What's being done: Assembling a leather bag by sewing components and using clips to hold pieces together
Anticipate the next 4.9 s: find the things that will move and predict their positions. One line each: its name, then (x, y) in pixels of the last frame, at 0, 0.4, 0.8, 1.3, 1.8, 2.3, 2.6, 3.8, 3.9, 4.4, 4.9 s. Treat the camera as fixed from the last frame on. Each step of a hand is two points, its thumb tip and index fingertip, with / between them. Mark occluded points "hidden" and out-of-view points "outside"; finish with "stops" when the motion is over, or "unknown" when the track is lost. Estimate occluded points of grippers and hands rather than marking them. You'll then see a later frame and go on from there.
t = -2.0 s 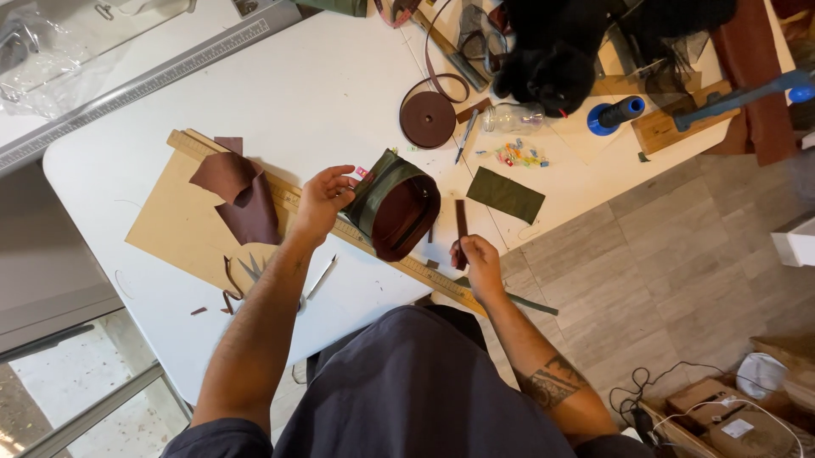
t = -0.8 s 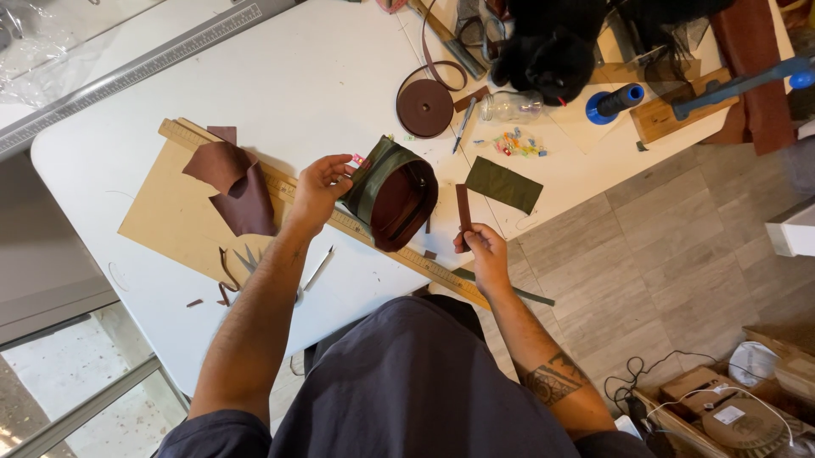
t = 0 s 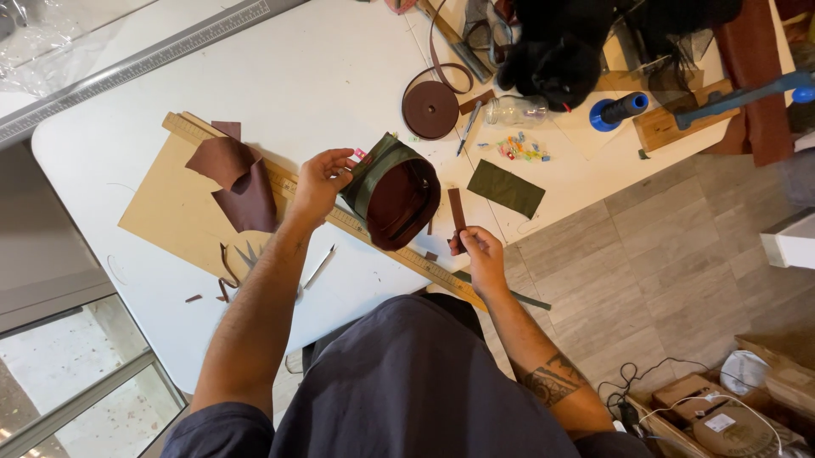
green leather pouch with brown lining: (395, 192) (394, 193) (403, 199) (407, 201) (408, 202) (398, 194) (399, 194) (403, 188) (402, 187) (393, 179) (407, 182)
brown leather strap: (457, 220) (449, 222) (425, 229) (415, 237) (438, 240) (423, 225) (426, 225) (477, 266) (467, 278) (405, 268) (383, 226)
left hand: (350, 178)/(353, 151) (353, 181)/(355, 155) (371, 195)/(370, 170) (375, 197)/(378, 184) (372, 194)/(377, 190) (357, 177)/(361, 174) (356, 175)/(361, 172) (378, 183)/(365, 150) (363, 173)/(365, 152) (357, 149)/(363, 139) (368, 153)/(379, 151)
right hand: (462, 231)/(455, 233) (451, 230)/(447, 236) (423, 237)/(419, 231) (410, 223)/(405, 219) (432, 236)/(424, 237) (424, 218)/(408, 219) (426, 217)/(412, 219) (487, 203)/(463, 200) (475, 208)/(451, 205) (390, 210)/(378, 212) (371, 173)/(365, 180)

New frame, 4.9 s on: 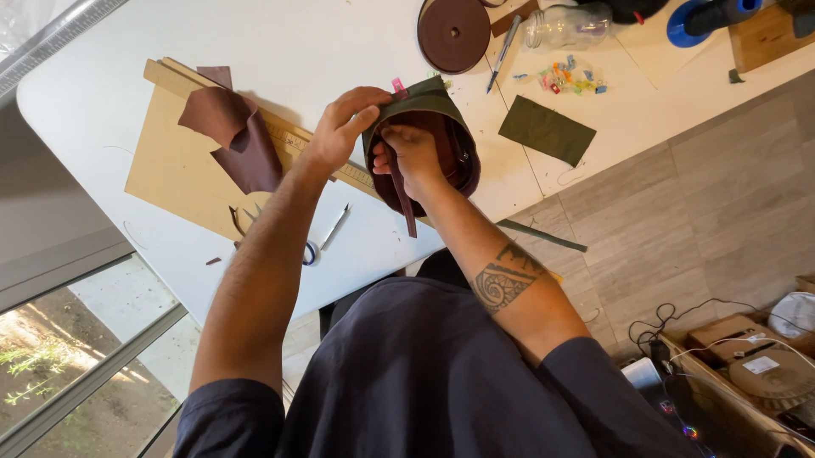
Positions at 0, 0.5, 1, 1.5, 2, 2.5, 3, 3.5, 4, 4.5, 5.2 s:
green leather pouch with brown lining: (427, 140) (427, 148) (447, 184) (453, 182) (454, 183) (457, 182) (457, 179) (455, 180) (453, 178) (453, 180) (433, 175)
brown leather strap: (401, 191) (421, 220) hidden hidden hidden hidden hidden hidden hidden hidden hidden
left hand: (376, 107)/(392, 101) (375, 128)/(393, 110) (409, 179)/(409, 170) (406, 177)/(410, 175) (396, 181)/(413, 169) (428, 206)/(419, 193) (427, 206)/(418, 194) (422, 208)/(415, 196) (415, 205)/(409, 192) (413, 202)/(407, 193) (411, 199)/(409, 193)
right hand: (384, 127)/(377, 136) (389, 142)/(387, 151) (400, 172)/(397, 178) (469, 203)/(464, 205) (473, 218)/(467, 218) (474, 217)/(468, 216) (477, 227)/(470, 225) (475, 226)/(466, 223) (479, 218)/(470, 213) (485, 215)/(474, 208) (461, 199)/(448, 185)

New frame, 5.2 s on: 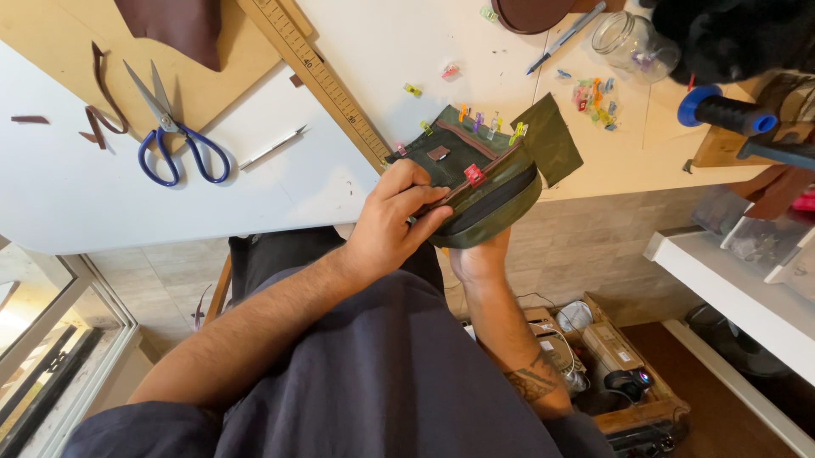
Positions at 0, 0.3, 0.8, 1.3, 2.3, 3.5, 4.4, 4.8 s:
green leather pouch with brown lining: (474, 176) (476, 178) (452, 178) (435, 180) (450, 198) (457, 201) stops
left hand: (451, 204)/(445, 191) (449, 202)/(444, 189) (451, 219)/(436, 208) (432, 221)/(420, 198) (413, 183)/(426, 149) (416, 179)/(430, 149) (406, 176)/(417, 164) (405, 185)/(421, 167)
right hand: (482, 211)/(473, 187) (514, 220)/(501, 191) (454, 202)/(433, 171) (430, 200)/(416, 175) (434, 186)/(432, 155) (426, 180)/(441, 168) (424, 189)/(445, 180) (424, 182)/(444, 181)

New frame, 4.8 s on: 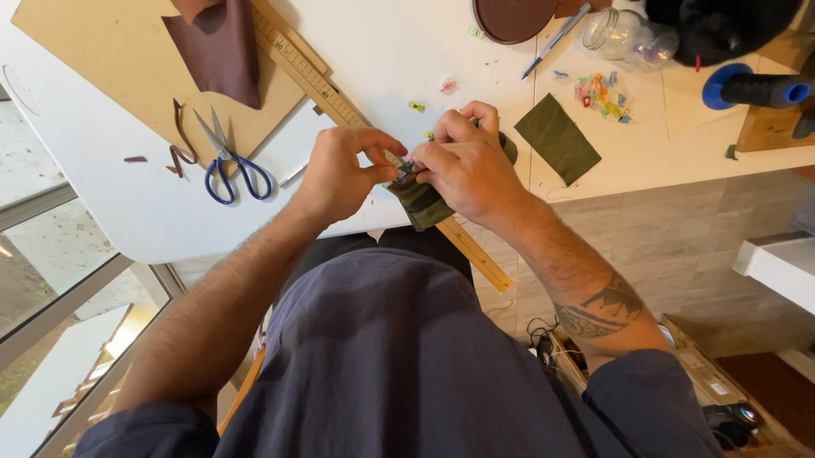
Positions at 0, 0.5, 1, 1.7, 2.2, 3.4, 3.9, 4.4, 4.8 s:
green leather pouch with brown lining: (439, 184) (438, 185) (436, 187) (434, 189) (437, 180) (426, 123) (434, 128) (442, 133) (441, 134)
brown leather strap: hidden hidden hidden hidden hidden (412, 185) (406, 156) (384, 132) (382, 126)
left hand: (393, 174)/(403, 156) (405, 170)/(411, 152) (404, 169)/(408, 157) (404, 177)/(407, 163) (408, 175)/(401, 141) (349, 83)/(368, 66) (373, 87)/(394, 60) (379, 104)/(406, 69) (382, 102)/(403, 68)
right hand: (406, 168)/(421, 165) (407, 168)/(425, 166) (404, 166)/(422, 167) (404, 171)/(424, 166) (406, 149)/(413, 145) (422, 196)/(404, 193) (415, 174)/(413, 170) (399, 157)/(395, 150) (396, 150)/(393, 144)

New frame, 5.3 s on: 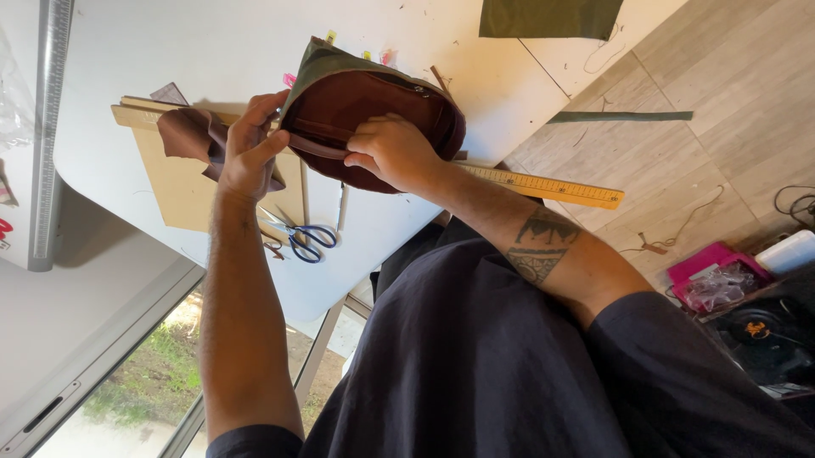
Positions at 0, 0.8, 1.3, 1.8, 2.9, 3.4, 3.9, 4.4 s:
brown leather strap: (323, 149) (343, 159) (342, 154) (340, 157) (347, 163) (351, 166) (342, 171) (305, 141)
left hand: (293, 138)/(290, 94) (320, 158)/(305, 103) (320, 151)/(306, 99) (318, 150)/(304, 99) (319, 159)/(310, 114) (329, 166)/(315, 115) (310, 147)/(297, 115) (294, 130)/(293, 106)
right hand: (344, 158)/(349, 152) (360, 163)/(371, 157) (359, 163)/(366, 157) (358, 167)/(365, 160) (362, 175)/(368, 169) (371, 174)/(370, 170) (385, 189)/(371, 186) (322, 151)/(316, 143)

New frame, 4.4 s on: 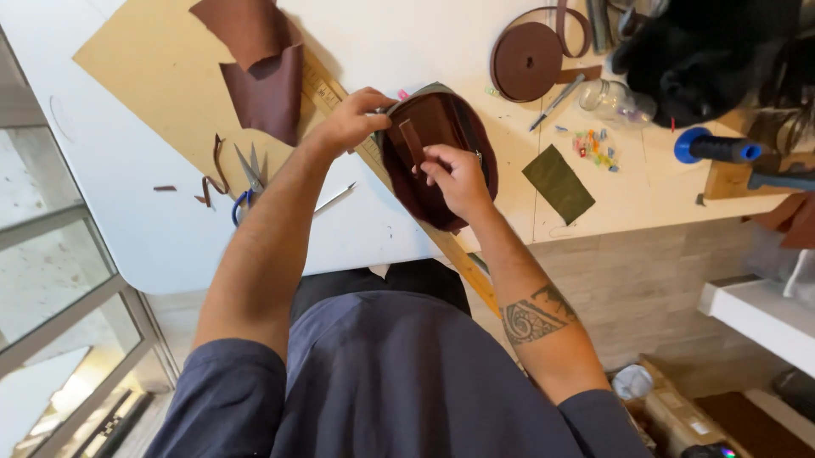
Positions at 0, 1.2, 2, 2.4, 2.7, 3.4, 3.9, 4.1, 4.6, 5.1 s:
brown leather strap: (413, 144) (402, 121) (427, 168) (431, 176) (435, 180) (431, 182) (427, 186) (432, 171) (424, 131) (402, 112)
left hand: (391, 124)/(397, 106) (385, 83)/(381, 87) (360, 127)/(360, 123) (373, 165)/(373, 160) (379, 182)/(378, 177) (384, 155)/(381, 138) (372, 192)/(371, 177) (376, 187)/(374, 170) (388, 131)/(390, 90) (391, 100)/(395, 111)
right hand: (421, 163)/(419, 153) (455, 121)/(444, 124) (472, 146)/(478, 132) (475, 158)/(468, 154) (457, 187)/(464, 172) (462, 201)/(461, 193) (454, 218)/(447, 210) (447, 188)/(446, 186) (417, 93)/(419, 91) (399, 79)/(399, 62)

